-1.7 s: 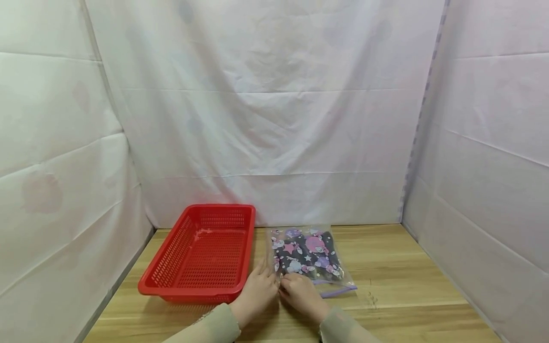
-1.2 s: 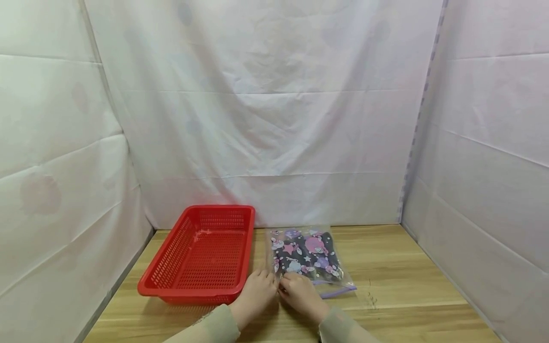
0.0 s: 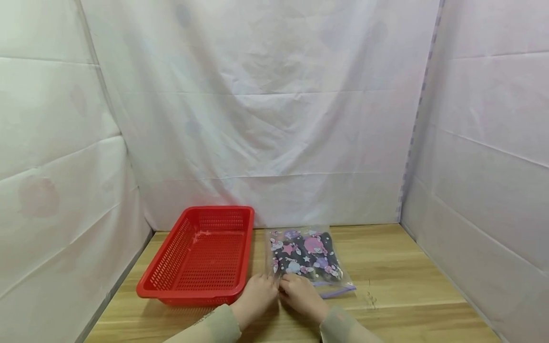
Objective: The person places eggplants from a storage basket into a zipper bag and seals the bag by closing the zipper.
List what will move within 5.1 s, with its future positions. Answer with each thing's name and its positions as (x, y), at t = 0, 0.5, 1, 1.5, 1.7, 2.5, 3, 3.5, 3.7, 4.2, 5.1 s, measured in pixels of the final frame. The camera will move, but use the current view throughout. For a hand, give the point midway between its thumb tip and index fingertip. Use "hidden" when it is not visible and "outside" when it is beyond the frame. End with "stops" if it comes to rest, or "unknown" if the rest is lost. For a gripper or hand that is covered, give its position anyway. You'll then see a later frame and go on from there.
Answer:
right hand: (281, 295) (283, 295) (283, 296) (285, 296) (285, 295) (288, 295) (289, 295) (290, 295) (290, 295) (290, 293) (290, 287)

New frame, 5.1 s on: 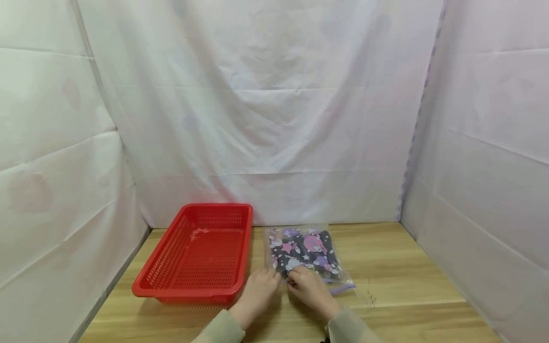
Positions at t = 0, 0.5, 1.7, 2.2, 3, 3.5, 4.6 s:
right hand: (289, 286) (290, 286) (294, 285) (296, 286) (297, 286) (300, 287) (303, 287)

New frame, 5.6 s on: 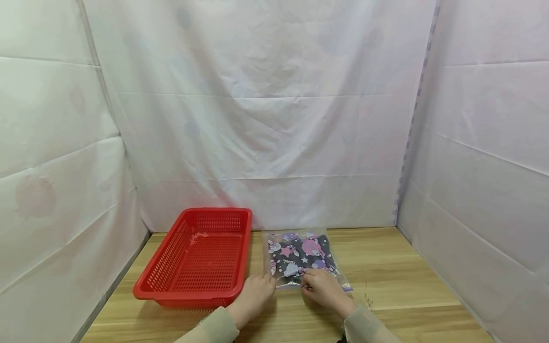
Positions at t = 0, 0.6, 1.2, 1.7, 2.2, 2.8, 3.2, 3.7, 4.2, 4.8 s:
right hand: (305, 290) (306, 290) (307, 290) (308, 289) (309, 289) (312, 290) (315, 291) stops

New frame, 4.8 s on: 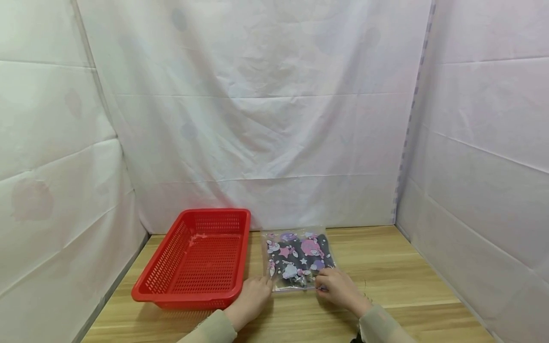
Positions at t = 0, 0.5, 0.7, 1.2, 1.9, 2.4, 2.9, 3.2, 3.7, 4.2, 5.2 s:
right hand: (319, 293) (320, 292) (321, 292) (324, 293) (326, 293) (328, 293) (330, 293) (331, 293) (334, 293) (336, 293) (339, 293)

